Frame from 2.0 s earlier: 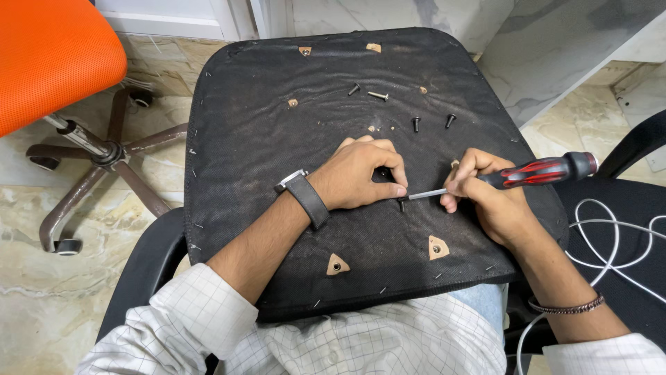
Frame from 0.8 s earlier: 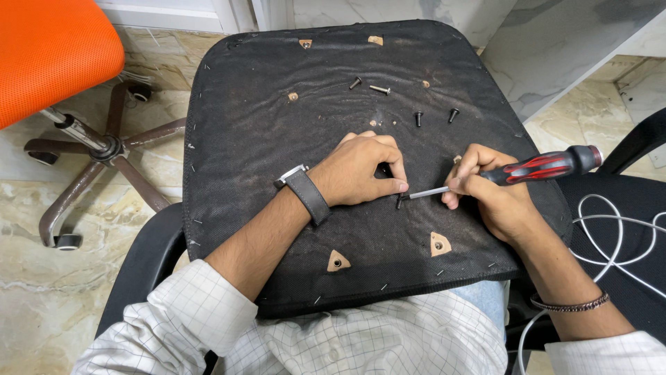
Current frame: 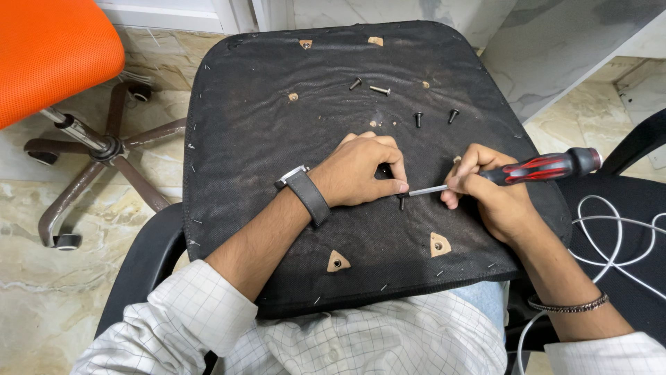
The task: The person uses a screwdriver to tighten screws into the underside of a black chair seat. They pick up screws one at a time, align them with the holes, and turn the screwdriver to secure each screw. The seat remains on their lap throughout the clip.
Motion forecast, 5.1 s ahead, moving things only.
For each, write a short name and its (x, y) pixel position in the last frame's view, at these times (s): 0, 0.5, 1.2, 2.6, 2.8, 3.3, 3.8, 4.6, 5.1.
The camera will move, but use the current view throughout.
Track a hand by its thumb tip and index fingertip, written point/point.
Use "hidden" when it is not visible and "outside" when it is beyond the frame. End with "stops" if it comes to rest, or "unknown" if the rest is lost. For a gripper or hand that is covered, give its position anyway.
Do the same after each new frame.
red and black screwdriver: (517, 173) (517, 172) (518, 171) (519, 171) (529, 169) (463, 190) (446, 184) (506, 183) (572, 176)
long dark screw: (402, 202) (404, 200) (404, 199) (404, 200) (403, 191) (405, 187) stops
short black screw: (418, 120) (418, 120) (418, 120) (418, 120) (418, 120) (418, 120) (418, 120) (418, 120) (431, 137)
left hand: (408, 191)/(398, 188) (407, 190)/(399, 186) (406, 189)/(399, 185) (405, 190)/(398, 186) (398, 181)/(402, 178) (406, 189)/(407, 177) (384, 145)/(393, 134) (390, 99)/(402, 73) (439, 140)/(447, 128)
right hand: (457, 176)/(465, 176) (457, 177)/(465, 179) (458, 176)/(465, 176) (460, 176)/(468, 176) (472, 164)/(476, 169) (432, 169)/(440, 148) (437, 167)/(444, 156) (465, 140)/(464, 128) (525, 144)/(502, 145)

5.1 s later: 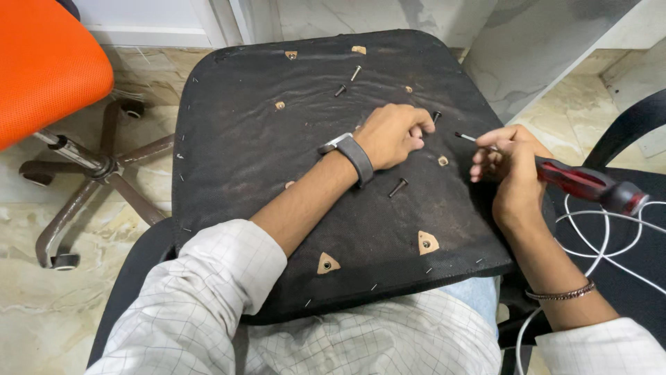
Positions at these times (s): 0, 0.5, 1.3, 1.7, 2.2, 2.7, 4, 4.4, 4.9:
red and black screwdriver: (554, 172) (547, 164) (540, 163) (535, 163) (527, 163) (526, 163) (540, 157) stops
short black screw: (415, 140) (428, 156) (413, 161) (408, 162) (415, 163) (415, 162) (404, 158) (404, 158) hidden
short black screw: (436, 117) (436, 117) (436, 117) (436, 117) (436, 117) (436, 117) (436, 117) (430, 132) (422, 151)
left hand: (424, 142)/(431, 130) (420, 160)/(420, 155) (417, 143)/(428, 138) (405, 164)/(418, 158) (412, 160)/(420, 151) (412, 159)/(420, 152) (422, 118)/(449, 98) (423, 121)/(440, 117) (424, 166)/(422, 157)
right hand: (507, 142)/(485, 145) (491, 150)/(482, 153) (485, 155)/(478, 155) (479, 160)/(471, 158) (469, 160)/(464, 162) (466, 158)/(463, 160) (486, 142)/(488, 142) (486, 141)/(487, 142) (478, 159)/(480, 160)

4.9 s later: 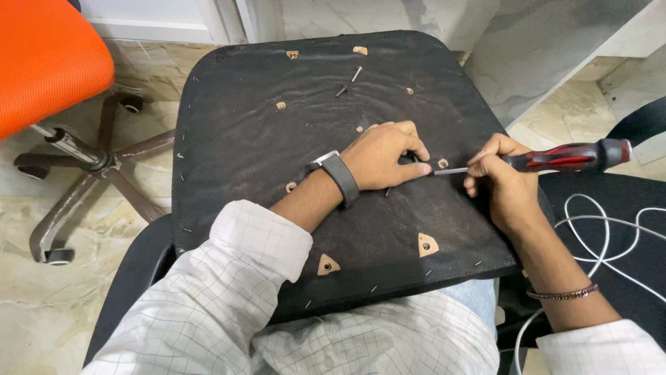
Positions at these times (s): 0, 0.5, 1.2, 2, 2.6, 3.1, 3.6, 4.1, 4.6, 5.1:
red and black screwdriver: (539, 160) (531, 164) (526, 167) (523, 166) (512, 174) (516, 170) stops
short black screw: (423, 154) (415, 173) stops
left hand: (425, 169)/(423, 159) (407, 167)/(421, 159) (411, 167)/(420, 161) (412, 169)/(412, 166) (416, 162)/(406, 163) (412, 164)/(418, 166) stops
right hand: (478, 164)/(480, 164) (472, 162)/(471, 163) (466, 163)/(464, 163) (466, 165)/(461, 167) (450, 170)/(446, 171) (460, 166)/(454, 168) stops

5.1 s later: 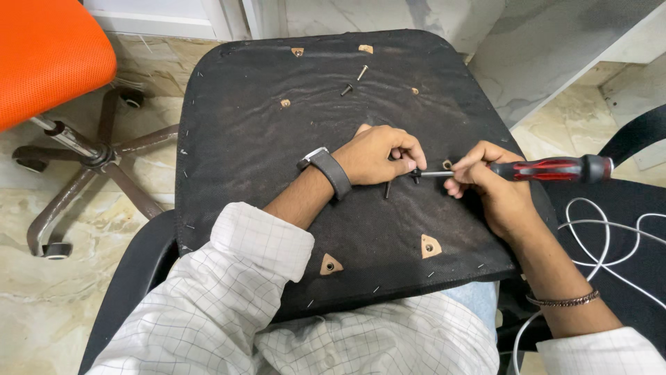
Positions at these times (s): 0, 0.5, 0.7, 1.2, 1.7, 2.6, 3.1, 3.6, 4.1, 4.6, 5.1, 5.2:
red and black screwdriver: (522, 171) (528, 176) (523, 176) (560, 131) (511, 127) (438, 142) (418, 151) (404, 151) (400, 160) (398, 159) (395, 155) (395, 154)
black chair seat: (352, 169) (352, 169) (352, 169) (356, 168) (362, 154) (362, 159) stops
short black screw: (417, 176) (411, 178) (377, 182) (266, 193) (244, 193) (329, 221) (329, 226) (323, 232) (321, 233) (324, 233) (326, 228) (326, 227)
left hand: (415, 169)/(420, 166) (409, 183)/(413, 173) (420, 166)/(417, 159) (265, 192)/(273, 181) (242, 198)/(244, 185) (334, 233)/(334, 219) (330, 236)/(332, 222) (327, 245)/(320, 232) (328, 247)/(321, 235) (331, 248)/(322, 234) (331, 240)/(322, 231) (332, 241)/(322, 229)
right hand: (465, 167)/(460, 169) (473, 154)/(479, 149) (480, 143)/(477, 134) (507, 132)/(484, 149) (498, 135)/(485, 165) (390, 175)/(376, 188) (374, 183)/(358, 198) (356, 189)/(346, 205) (350, 197)/(342, 210) (346, 199)/(343, 211) (348, 202)/(338, 211) (347, 203)/(336, 210)

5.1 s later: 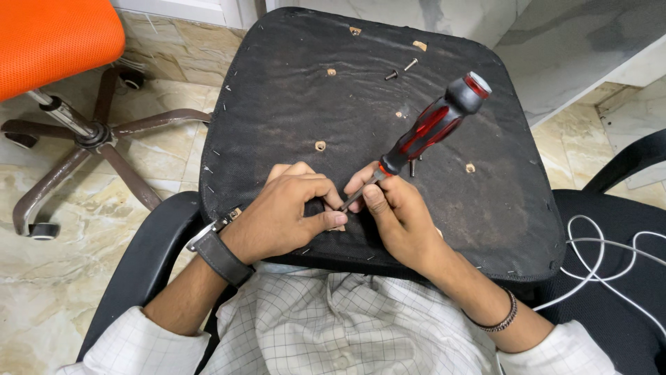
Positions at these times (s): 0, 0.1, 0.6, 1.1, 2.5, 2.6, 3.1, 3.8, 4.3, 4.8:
red and black screwdriver: (414, 143) (414, 142) (401, 137) (416, 146) (423, 148) (425, 151) (424, 152) (418, 147) (425, 152) (419, 147)

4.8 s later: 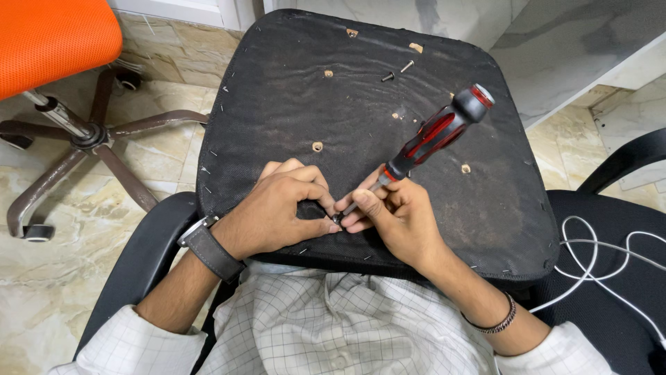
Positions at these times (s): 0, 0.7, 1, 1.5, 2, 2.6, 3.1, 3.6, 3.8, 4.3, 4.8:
red and black screwdriver: (417, 150) (422, 156) (420, 150) (412, 144) (428, 173) (421, 155) (419, 157) (411, 150) (415, 154) (360, 156) (398, 136)
right hand: (362, 191)/(355, 197) (363, 192)/(357, 196) (372, 185)/(355, 190) (363, 191)/(356, 193) (357, 198)/(356, 198) (360, 193)/(358, 198) (369, 192)/(351, 195) (355, 197)/(356, 198) (359, 196)/(349, 195) (347, 212)/(349, 218) (361, 191)/(358, 191)

